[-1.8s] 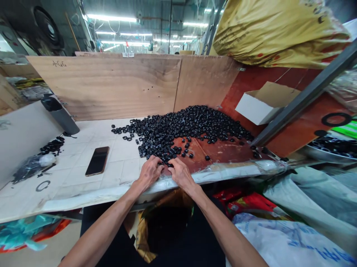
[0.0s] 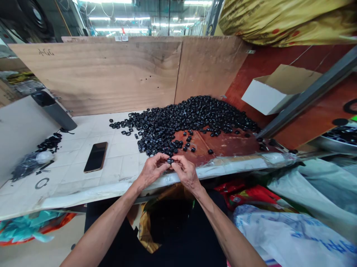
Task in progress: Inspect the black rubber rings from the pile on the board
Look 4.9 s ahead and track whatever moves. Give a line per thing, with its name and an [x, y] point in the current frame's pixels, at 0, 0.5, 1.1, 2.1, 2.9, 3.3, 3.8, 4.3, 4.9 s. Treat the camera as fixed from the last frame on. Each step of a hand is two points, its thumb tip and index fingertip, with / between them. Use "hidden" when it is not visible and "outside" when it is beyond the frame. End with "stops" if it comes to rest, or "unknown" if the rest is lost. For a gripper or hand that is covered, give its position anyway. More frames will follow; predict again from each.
small black rubber ring: [170, 161] [170, 162] [169, 161] [167, 187] hidden hidden hidden hidden hidden
left hand: [170, 165]/[170, 161] [171, 166]/[170, 162] [169, 164]/[168, 159] [168, 193]/[166, 188] [153, 179]/[153, 175] [153, 159]/[153, 159] [158, 165]/[159, 158] [161, 166]/[162, 160] [163, 167]/[165, 163]
right hand: [173, 163]/[172, 160] [173, 161]/[173, 160] [173, 164]/[173, 168] [171, 189]/[171, 193] [174, 181]/[174, 185] [166, 161]/[166, 159] stops

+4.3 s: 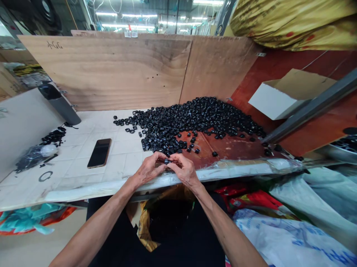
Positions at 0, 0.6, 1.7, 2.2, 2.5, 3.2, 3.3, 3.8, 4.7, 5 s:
small black rubber ring: [167, 161] [168, 163] [167, 162] [166, 182] [167, 186] [172, 207] [173, 206] hidden hidden hidden
left hand: [165, 166]/[166, 159] [167, 166]/[169, 163] [168, 167]/[167, 163] [167, 187]/[167, 181] [168, 192]/[167, 187] [167, 213]/[176, 209] [168, 217]/[177, 217] [164, 158]/[164, 155] [167, 161]/[166, 153] [168, 160]/[167, 154]
right hand: [169, 163]/[168, 159] [171, 163]/[169, 158] [171, 165]/[170, 168] [170, 183]/[169, 184] [170, 188]/[169, 187] [170, 198]/[173, 206] [170, 201]/[174, 212] [170, 156]/[168, 155] stops

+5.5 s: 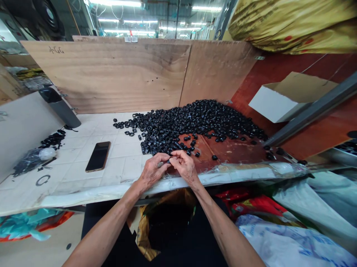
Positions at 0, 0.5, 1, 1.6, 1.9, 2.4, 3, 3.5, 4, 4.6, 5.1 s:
small black rubber ring: [169, 159] [169, 159] [170, 158] [168, 159] [169, 161] [165, 158] [168, 174] [168, 190] hidden hidden hidden
left hand: [169, 164]/[170, 161] [169, 163]/[169, 159] [169, 164]/[170, 158] [169, 163]/[170, 159] [168, 163]/[170, 160] [165, 160]/[166, 157] [167, 177]/[169, 173] [165, 196]/[167, 192] [166, 157]/[167, 156] [166, 160]/[168, 160] [171, 160]/[172, 155]
right hand: [171, 159]/[172, 160] [173, 161]/[172, 159] [172, 161]/[172, 155] [172, 160]/[170, 157] [171, 158]/[170, 159] [169, 158]/[169, 166] [170, 171]/[169, 175] [171, 190]/[171, 192] [176, 160]/[176, 158] [172, 158]/[170, 154] [174, 159]/[173, 155]

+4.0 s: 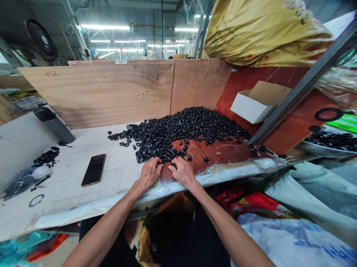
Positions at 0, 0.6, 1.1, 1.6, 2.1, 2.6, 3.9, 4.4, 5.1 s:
small black rubber ring: hidden [164, 163] [166, 163] [165, 165] [163, 166] [166, 163] [165, 162] [167, 172] hidden
left hand: [161, 165]/[162, 163] [162, 167]/[163, 168] [166, 167]/[166, 163] [168, 169]/[168, 165] [166, 168]/[167, 165] [166, 167]/[167, 164] [165, 166]/[166, 161] [167, 176]/[168, 173] [165, 166]/[163, 163]
right hand: [171, 166]/[171, 165] [166, 165]/[165, 161] [168, 165]/[167, 162] [167, 165]/[168, 169] [168, 164]/[168, 167] [169, 164]/[169, 167] [170, 163]/[170, 170] [168, 172]/[168, 172] [172, 163]/[169, 159]

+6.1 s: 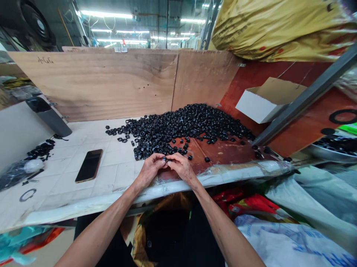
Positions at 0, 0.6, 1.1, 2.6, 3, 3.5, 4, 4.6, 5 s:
small black rubber ring: [166, 159] [167, 159] [166, 161] [165, 159] [166, 160] [167, 170] [163, 208] hidden hidden
left hand: [167, 162]/[165, 158] [168, 163]/[165, 160] [168, 165]/[167, 161] [166, 164]/[165, 160] [168, 164]/[166, 161] [168, 176]/[167, 171] [160, 215]/[166, 208] [153, 163]/[154, 159] [153, 165]/[155, 164]
right hand: [169, 163]/[167, 159] [169, 162]/[169, 159] [168, 158]/[173, 167] [169, 161]/[171, 167] [169, 161]/[169, 163] [170, 172]/[169, 173] [165, 210]/[165, 210] [164, 162]/[163, 160] [163, 165]/[160, 163]

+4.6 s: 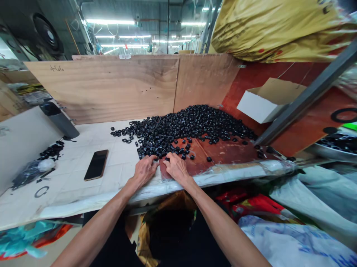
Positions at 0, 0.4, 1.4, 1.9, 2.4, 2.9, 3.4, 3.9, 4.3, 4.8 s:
right hand: [167, 162]/[166, 160] [166, 165]/[163, 163] [164, 162]/[164, 163] [165, 163]/[164, 163] [164, 162]/[164, 158] [164, 164]/[163, 163] [163, 162]/[164, 160] [165, 162]/[164, 164] [164, 162]/[163, 161] [163, 162]/[166, 168]

